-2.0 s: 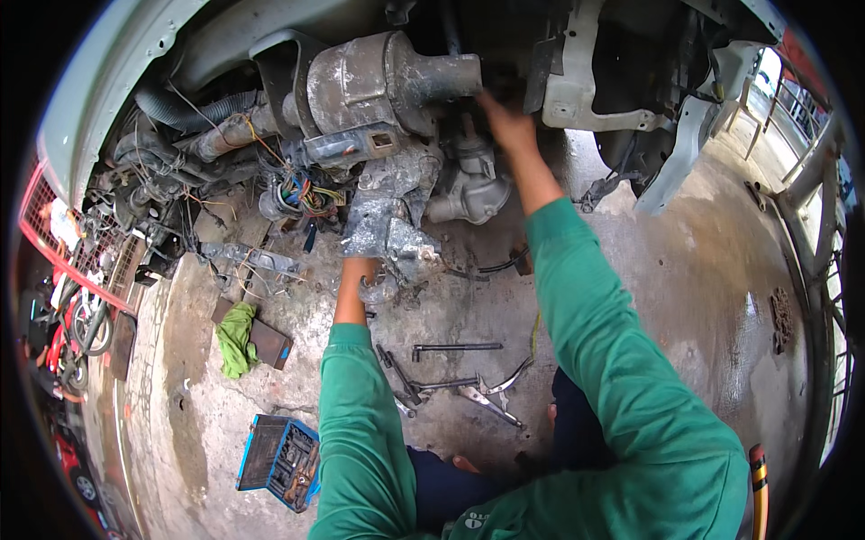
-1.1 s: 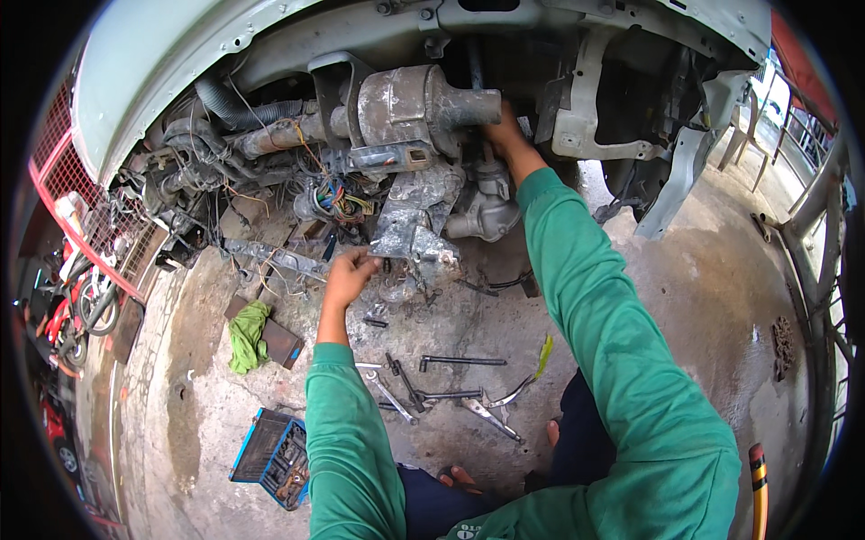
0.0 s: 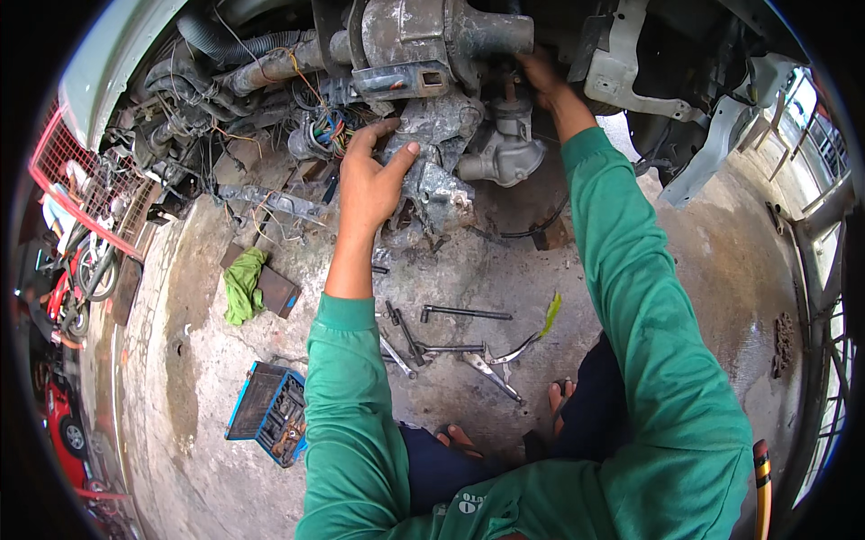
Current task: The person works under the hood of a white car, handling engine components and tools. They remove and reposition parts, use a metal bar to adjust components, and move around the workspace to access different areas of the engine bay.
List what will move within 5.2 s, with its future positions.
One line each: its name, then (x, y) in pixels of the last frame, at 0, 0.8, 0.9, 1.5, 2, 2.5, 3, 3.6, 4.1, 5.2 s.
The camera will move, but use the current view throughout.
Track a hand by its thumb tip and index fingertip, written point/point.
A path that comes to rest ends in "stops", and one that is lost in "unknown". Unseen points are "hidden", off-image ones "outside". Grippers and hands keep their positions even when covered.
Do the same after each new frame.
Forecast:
grey metal steering gear housing: (508, 151) (507, 154) (508, 154) (507, 153) (501, 154) (508, 152) (533, 129) (529, 142) (510, 150) (522, 143)
right hand: (505, 47)/(500, 41) (507, 61)/(496, 45) (511, 59)/(499, 46) (524, 61)/(513, 54) (506, 61)/(506, 54) (530, 82)/(529, 77) (520, 161)/(521, 130) (519, 173)/(524, 137) (510, 175)/(518, 141) (517, 171)/(520, 149)

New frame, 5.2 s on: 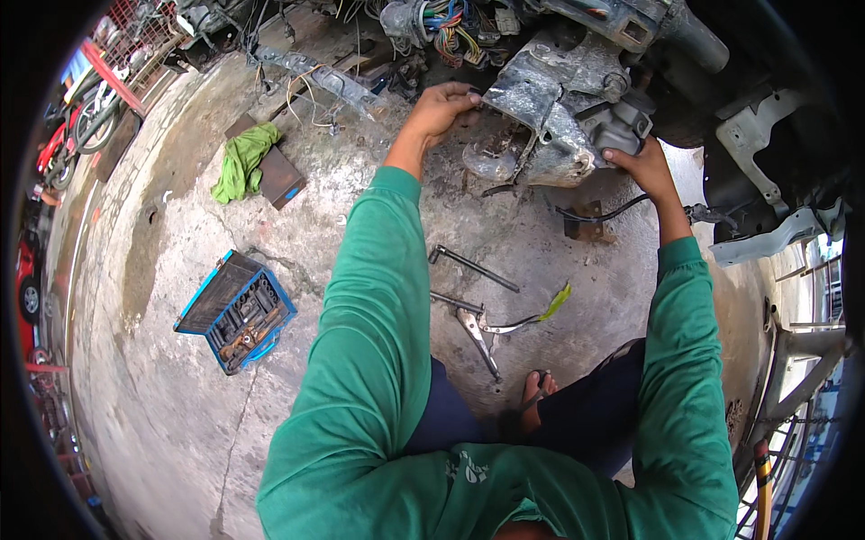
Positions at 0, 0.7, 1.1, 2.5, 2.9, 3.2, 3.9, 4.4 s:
left hand: (479, 92)/(482, 94) (474, 93)/(478, 105) (473, 90)/(473, 100) (489, 83)/(495, 93) (488, 79)/(484, 105) (494, 80)/(497, 81) (497, 89)/(498, 86) (478, 89)/(480, 95)
right hand: (608, 153)/(616, 134) (604, 150)/(616, 121) (601, 149)/(618, 121) (638, 90)/(644, 87) (640, 89)/(647, 90) (646, 92)/(653, 91) (645, 100)/(650, 97) (632, 98)/(639, 92)

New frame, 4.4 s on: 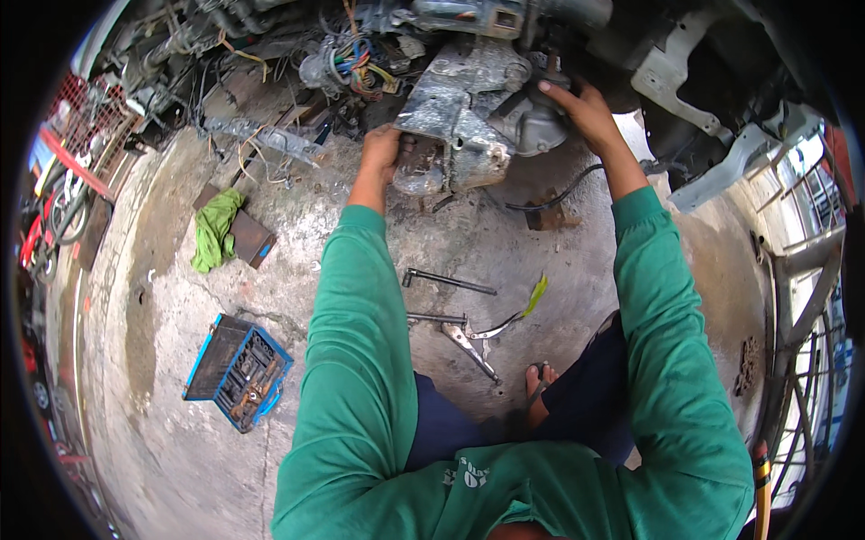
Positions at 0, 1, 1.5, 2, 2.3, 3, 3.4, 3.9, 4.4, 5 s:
blue socket set case: (239, 373) (239, 373) (241, 371) (255, 376) (261, 374) (255, 365) stops
left hand: (404, 120)/(407, 125) (393, 254)/(381, 240) (255, 351)/(225, 339) (241, 387)/(221, 403) (254, 394)/(240, 420) outside outside/(365, 537) (150, 487)/(148, 482) (115, 443)/(125, 437) (139, 144)/(147, 136)
right hand: (541, 85)/(551, 77) (492, 194)/(475, 131) (429, 180)/(384, 138) (431, 205)/(390, 142) (430, 217)/(396, 145) (450, 196)/(426, 158) (463, 223)/(441, 172) (229, 433)/(282, 403) (92, 362)/(108, 325) (89, 140)/(96, 122)

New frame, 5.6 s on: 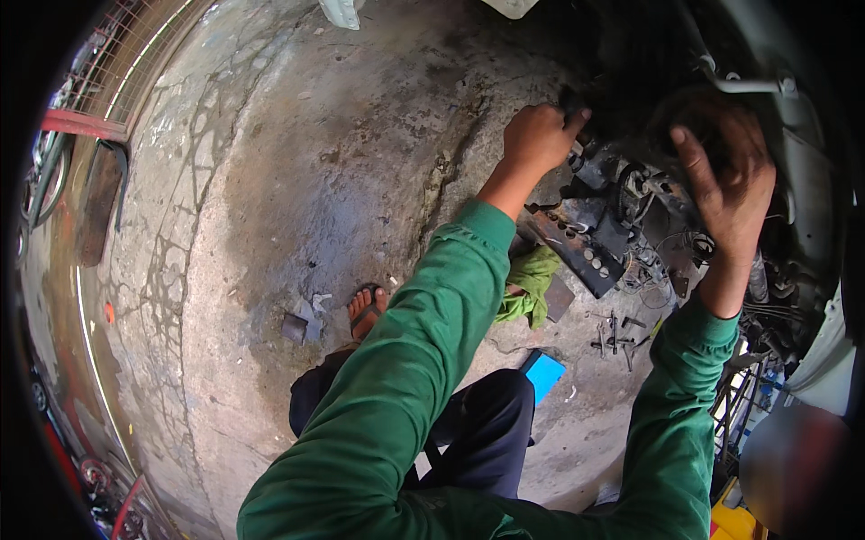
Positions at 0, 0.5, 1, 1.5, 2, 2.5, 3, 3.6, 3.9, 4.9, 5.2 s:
long metal bolt: hidden hidden (579, 126) (564, 110) (530, 103) hidden hidden hidden outside hidden hidden
left hand: (586, 130)/(570, 126) (595, 123)/(576, 111) (589, 125)/(583, 117) (568, 107)/(552, 108) (550, 95)/(538, 106) (525, 209)/(521, 201) (406, 305)/(409, 296) (336, 531)/(315, 517) (352, 525)/(333, 512) outside/(586, 530) (601, 506)/(596, 493)
right hand: (686, 134)/(705, 112) (685, 112)/(707, 120) (686, 113)/(715, 117) (673, 109)/(702, 113) (681, 116)/(708, 120) (682, 121)/(705, 121) (601, 242)/(627, 186) outside outside outside outside

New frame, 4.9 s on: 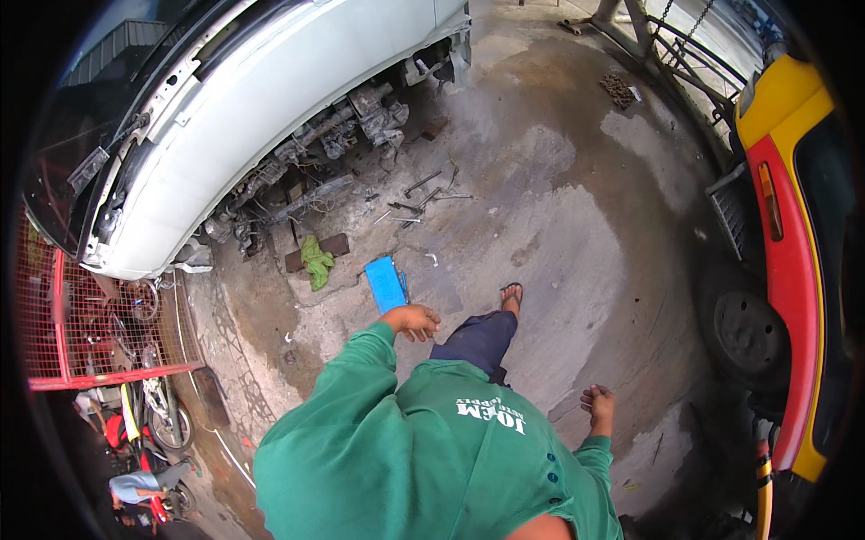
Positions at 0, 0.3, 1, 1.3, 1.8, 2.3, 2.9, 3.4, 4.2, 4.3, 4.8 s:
long metal bolt: hidden hidden hidden hidden (416, 219) (374, 149) (368, 152) (367, 150) (364, 152) (364, 150) (365, 169)
left hand: (439, 330)/(436, 322) (455, 295)/(451, 291) (520, 264)/(520, 267) (506, 256)/(499, 261) (416, 213)/(409, 220) (370, 147)/(376, 148) (367, 147)/(365, 149) (364, 148)/(362, 151) (364, 148)/(363, 149) (364, 147)/(363, 148) (363, 165)/(359, 171)
right hand: (591, 386)/(589, 386) (622, 356)/(619, 357) (663, 183)/(665, 190) (614, 160)/(616, 165) (519, 201)/(512, 188) (497, 207)/(487, 195) stops

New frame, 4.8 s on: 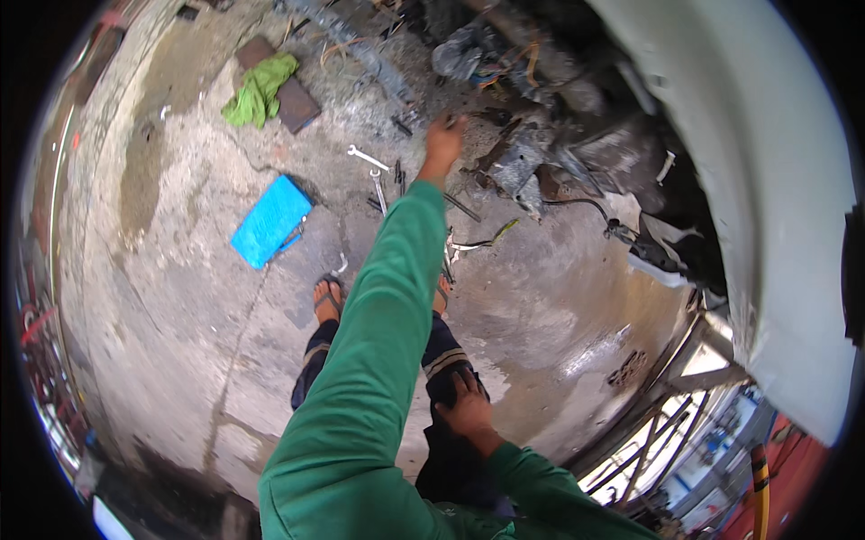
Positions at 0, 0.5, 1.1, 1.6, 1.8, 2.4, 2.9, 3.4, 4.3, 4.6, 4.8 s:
long metal bolt: (453, 120) hidden hidden hidden (681, 306) (720, 181) (750, 213) (765, 281) hidden hidden hidden
left hand: (458, 116)/(445, 107) (309, 359)/(296, 350) (478, 429)/(451, 414) (620, 341)/(605, 345) (688, 303)/(677, 302) (718, 205)/(713, 201) (751, 218)/(747, 213) (766, 285)/(763, 282) (757, 314)/(756, 310) (743, 349)/(742, 344) (732, 379)/(730, 374)
right hand: (438, 405)/(455, 372) (428, 431)/(435, 416) (528, 476)/(529, 468) (645, 430)/(637, 427) (649, 439)/(640, 438) (761, 316)/(756, 315) (758, 317)/(752, 322) (748, 326)/(742, 329) (728, 358)/(724, 357) (725, 366)/(724, 363) (711, 399)/(708, 397)

